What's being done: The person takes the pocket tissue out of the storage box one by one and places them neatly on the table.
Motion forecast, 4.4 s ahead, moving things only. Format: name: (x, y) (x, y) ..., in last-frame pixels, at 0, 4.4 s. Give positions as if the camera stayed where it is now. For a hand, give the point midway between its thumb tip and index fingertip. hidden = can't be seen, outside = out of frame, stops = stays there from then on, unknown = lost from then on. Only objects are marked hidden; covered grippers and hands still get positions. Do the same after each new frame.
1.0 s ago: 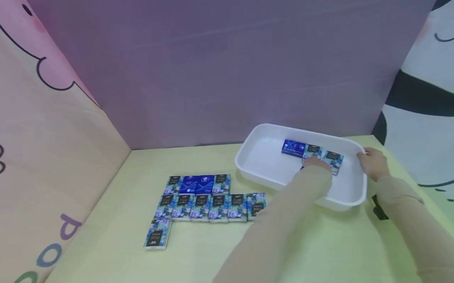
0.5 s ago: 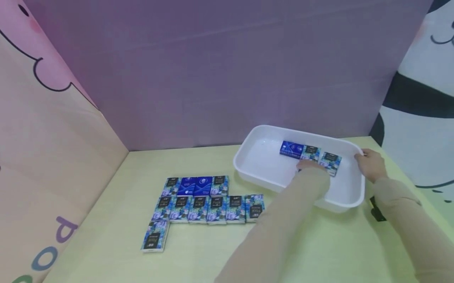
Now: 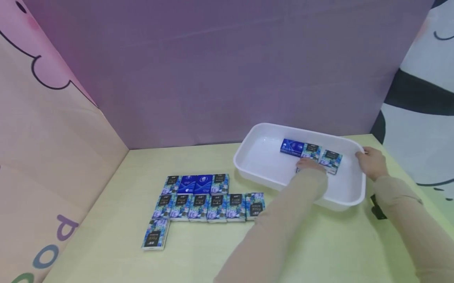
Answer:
floral pocket tissue pack: (302, 168) (186, 253)
left hand: (313, 171) (192, 253)

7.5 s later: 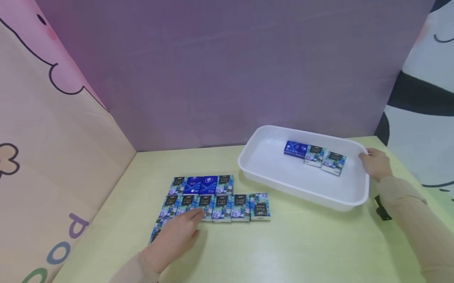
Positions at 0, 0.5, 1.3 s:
left hand: (204, 220) (263, 181) unknown

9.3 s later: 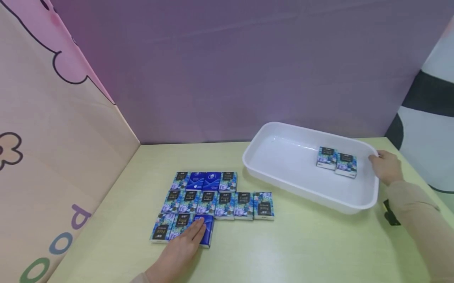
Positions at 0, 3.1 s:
left hand: (200, 234) (333, 156)

